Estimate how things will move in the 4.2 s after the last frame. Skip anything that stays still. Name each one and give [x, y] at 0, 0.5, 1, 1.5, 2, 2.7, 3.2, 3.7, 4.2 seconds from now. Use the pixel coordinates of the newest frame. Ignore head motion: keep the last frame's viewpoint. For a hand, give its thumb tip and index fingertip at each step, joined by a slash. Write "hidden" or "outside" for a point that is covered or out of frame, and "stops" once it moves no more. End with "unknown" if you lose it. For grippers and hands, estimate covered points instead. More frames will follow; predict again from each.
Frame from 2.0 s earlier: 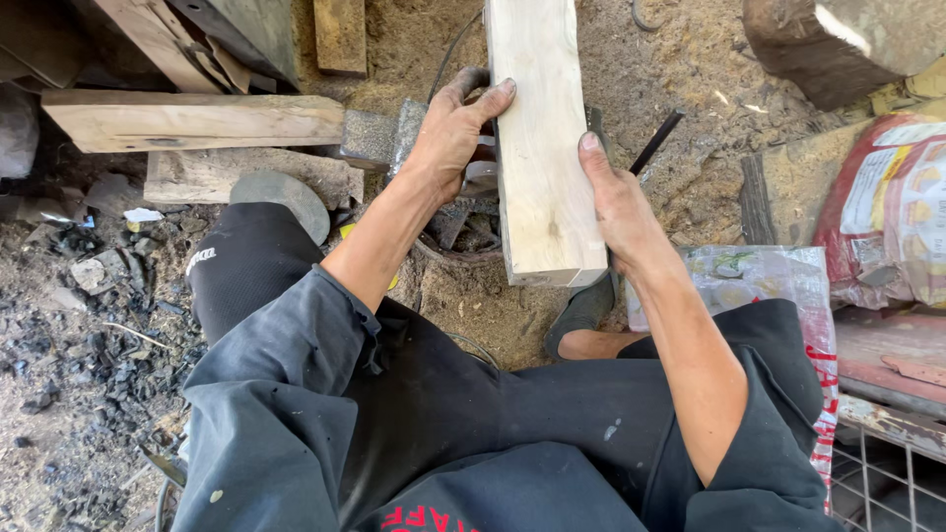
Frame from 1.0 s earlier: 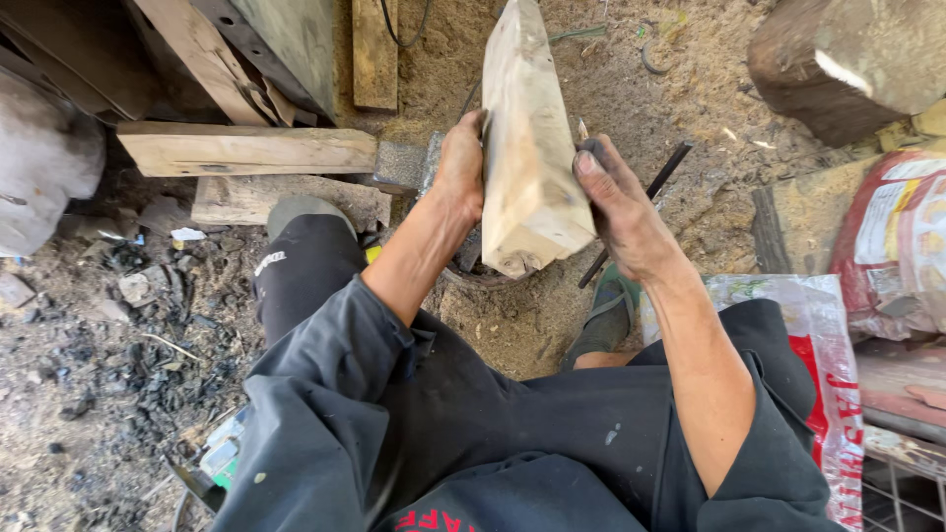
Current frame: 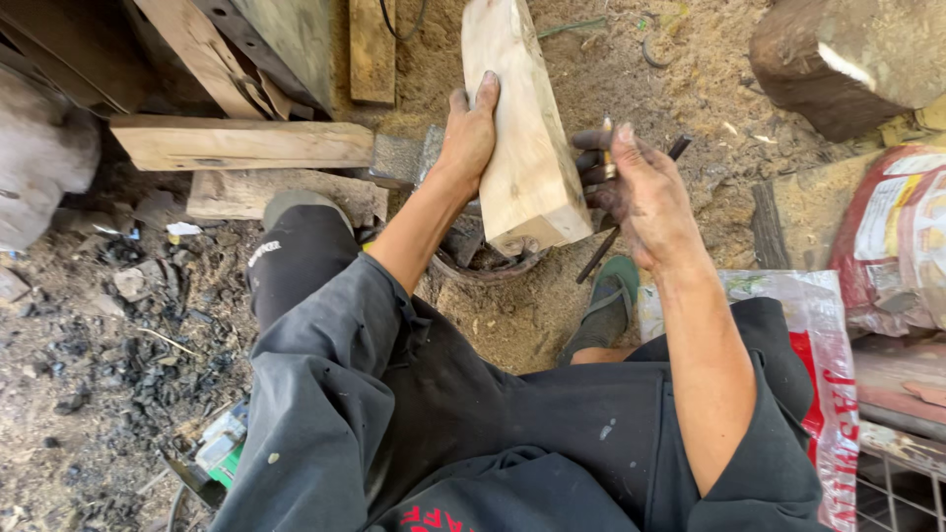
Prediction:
pale wooden block: [523, 126] [548, 145] [557, 138] [547, 135] [553, 112] [560, 133] [568, 144] stops
yellow curved handle template: [374, 248] [374, 248] [374, 248] [374, 248] [374, 248] [374, 248] [374, 248] [378, 260] [400, 259]
short pencil: [608, 151] hidden hidden hidden [612, 159] [609, 179] [641, 181] [652, 149] [692, 161]
left hand: [491, 75]/[477, 88] [531, 90]/[495, 58] [536, 72]/[533, 58] [524, 63]/[536, 66] [537, 141]/[522, 106] [540, 162]/[529, 121] [460, 167]/[463, 162] [393, 265]/[368, 252] [400, 260]/[397, 261]
right hand: [621, 129]/[577, 145] [590, 167]/[560, 173] [574, 182]/[534, 190] [581, 181]/[527, 188] [586, 161]/[612, 150] [584, 191]/[598, 180] [616, 196]/[645, 157] [619, 138]/[633, 127] [660, 151]/[662, 160]

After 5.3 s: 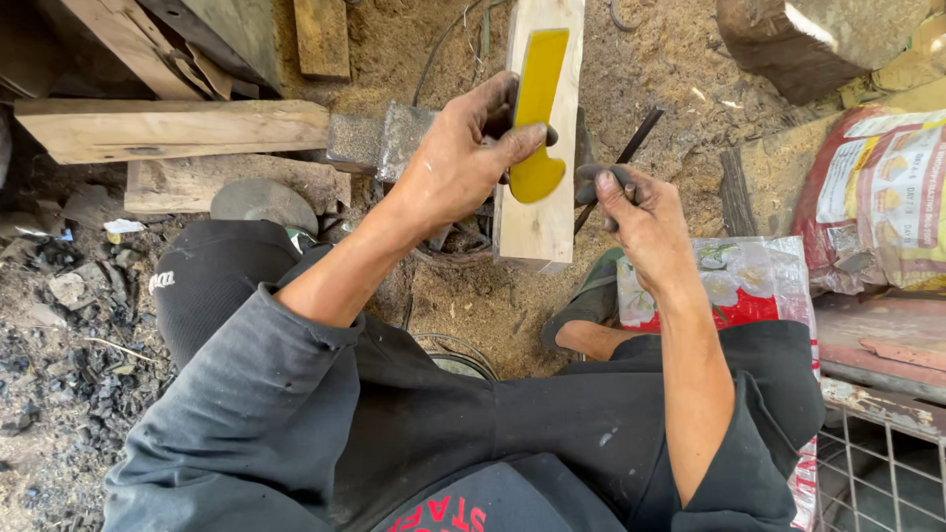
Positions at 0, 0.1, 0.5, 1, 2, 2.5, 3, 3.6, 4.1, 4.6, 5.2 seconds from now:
pale wooden block: [541, 121] [541, 121] [541, 121] [541, 121] [540, 131] [579, 127] [555, 117] [544, 101] [545, 121] [519, 120] [527, 117]
yellow curved handle template: [540, 118] [537, 101] [583, 126] [594, 153] [567, 182] [566, 181] [565, 179] [587, 168] [667, 144] [788, 126] [668, 118]
short pencil: [627, 191] [622, 196] [616, 213] hidden hidden hidden [575, 229] [585, 212] [623, 211] hidden hidden
left hand: [544, 137]/[541, 92] [546, 131]/[537, 79] [572, 133]/[556, 109] [561, 146]/[569, 129] [530, 186]/[513, 179] [588, 148]/[594, 139] [540, 137]/[545, 105] [605, 142]/[562, 106] [588, 79]/[563, 68] [489, 101]/[472, 88] [460, 213]/[466, 216]
right hand: [596, 179]/[580, 177] [593, 183]/[577, 182] [579, 198]/[571, 210] [576, 197]/[578, 172] [565, 216]/[569, 213] [611, 194]/[571, 203] [578, 205]/[560, 205] [558, 215]/[564, 205] [599, 211]/[599, 184] [626, 197]/[623, 182] [580, 166]/[571, 147]

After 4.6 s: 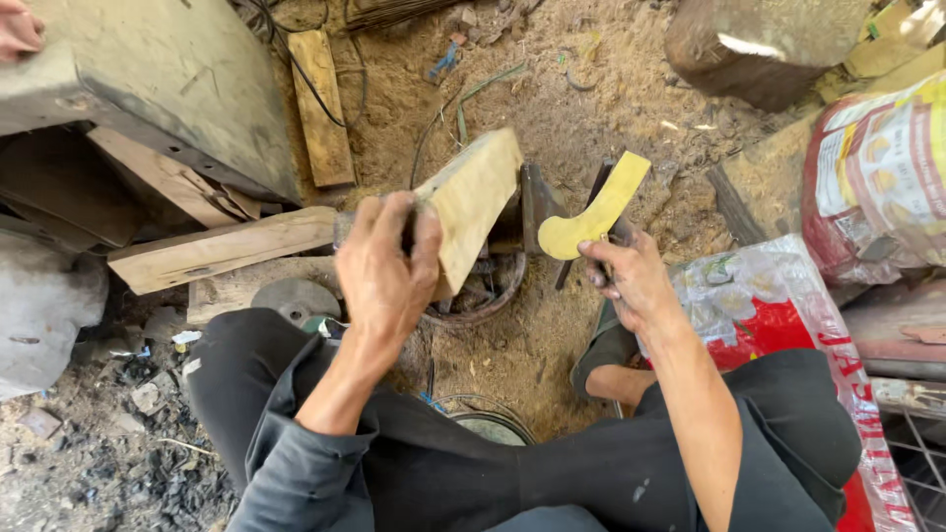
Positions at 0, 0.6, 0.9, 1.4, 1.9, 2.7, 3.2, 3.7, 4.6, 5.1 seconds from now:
pale wooden block: [463, 210] [480, 198] [497, 195] [494, 198] [497, 182] [502, 196] [504, 197] [503, 199] [533, 223] [534, 220]
yellow curved handle template: [600, 211] [545, 207] [570, 198] [526, 251] [529, 254] [532, 254] [533, 258] [531, 258] [576, 218] [578, 224]
left hand: [427, 206]/[414, 197] [440, 290]/[448, 290] [482, 302]/[477, 291] [481, 300]/[474, 286] [500, 323]/[507, 235] [511, 301]/[518, 256] [473, 239]/[465, 210] [480, 251]/[463, 218] [579, 323]/[545, 279] [569, 324]/[543, 283]
right hand: [587, 244]/[584, 231] [540, 226]/[531, 210] [571, 222]/[575, 210] [532, 276]/[548, 268] [535, 282]/[555, 272] [540, 281]/[557, 274] [533, 280]/[562, 272] [527, 283]/[561, 273] [582, 294]/[553, 294] [576, 294]/[552, 286]

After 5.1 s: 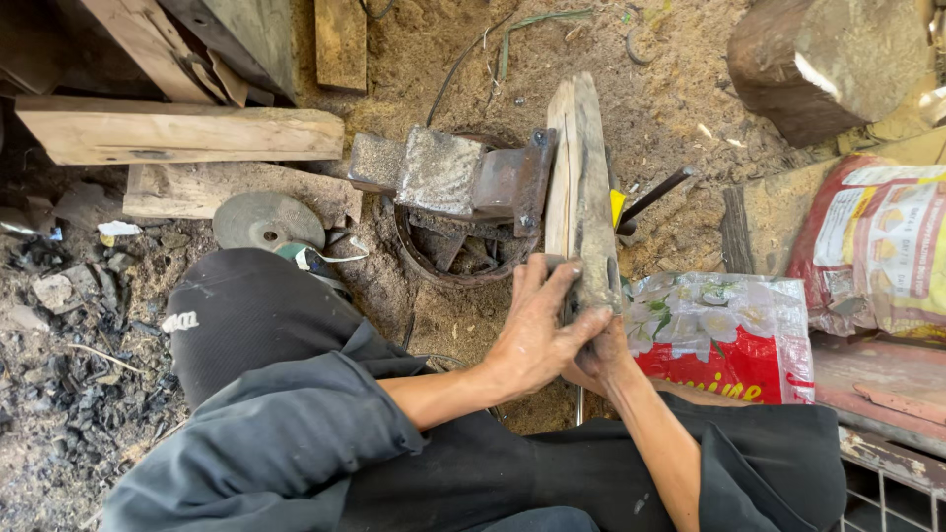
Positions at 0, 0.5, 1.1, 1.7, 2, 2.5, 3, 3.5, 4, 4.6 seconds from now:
pale wooden block: [582, 195] [552, 162] [548, 151] [552, 153] [554, 155] [553, 151] [553, 148] [554, 177] [563, 182] [579, 163]
yellow curved handle template: [616, 210] [576, 228] [617, 216] [631, 214] [622, 219] [546, 233] [554, 227] [579, 228] [599, 211] [654, 223]
left hand: [607, 320]/[584, 268] [560, 275]/[537, 250] [526, 233]/[495, 218] [545, 251]/[502, 186] [545, 245]/[507, 192] [543, 217]/[523, 180] [540, 217]/[528, 202] [528, 243]/[531, 241] [530, 240]/[544, 252] [567, 153]/[527, 153]
right hand: [596, 283]/[565, 266] [579, 243]/[593, 243] [629, 223]/[619, 222] [646, 218]/[631, 225] [648, 223]/[626, 219] [539, 295]/[564, 227] [569, 306]/[575, 240] [529, 305]/[568, 251] [548, 271]/[579, 251] [615, 316]/[629, 267]

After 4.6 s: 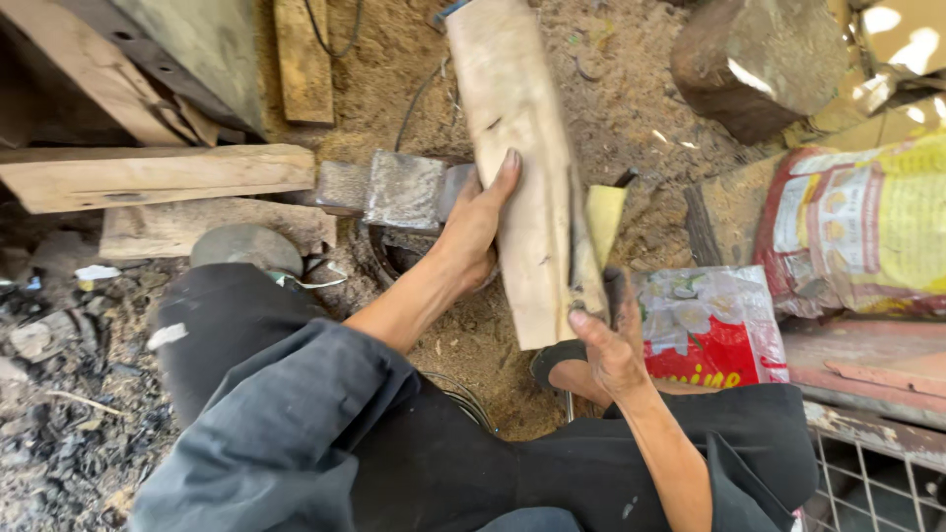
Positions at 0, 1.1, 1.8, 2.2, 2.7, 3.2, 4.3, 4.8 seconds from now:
pale wooden block: [529, 174] [477, 156] [477, 159] [481, 160] [484, 163] [487, 135] [506, 138] [499, 175]
yellow curved handle template: [603, 225] [476, 233] [470, 235] [475, 239] [476, 235] [483, 229] hidden hidden
left hand: [516, 166]/[483, 169] [456, 142]/[446, 142] [471, 204]/[445, 171] [473, 205]/[451, 169] [474, 205]/[455, 186] [483, 192]/[467, 174] [467, 143]/[531, 165] [505, 170]/[456, 169]
right hand: [575, 315]/[586, 268] [470, 295]/[492, 232] [474, 296]/[489, 241] [538, 245]/[535, 244] [523, 248]/[507, 247] [535, 249]/[523, 232] [531, 272]/[504, 255] [562, 263]/[513, 259]

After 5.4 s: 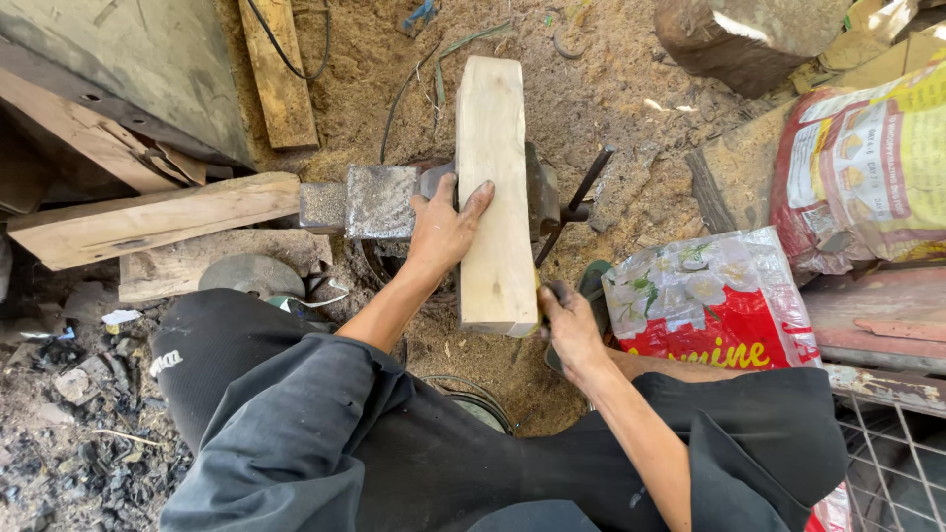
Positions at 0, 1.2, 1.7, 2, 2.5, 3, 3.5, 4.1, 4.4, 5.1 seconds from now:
pale wooden block: [495, 192] [512, 174] stops
yellow curved handle template: [538, 284] [529, 253] [531, 255] [529, 252] stops
left hand: [493, 186]/[449, 172] [494, 178]/[474, 178] [520, 285]/[526, 221] [517, 282]/[531, 226] [516, 284]/[524, 231] stops
right hand: [544, 288]/[531, 291] [545, 271]/[549, 277] [543, 275]/[555, 282] [540, 273]/[552, 273] stops

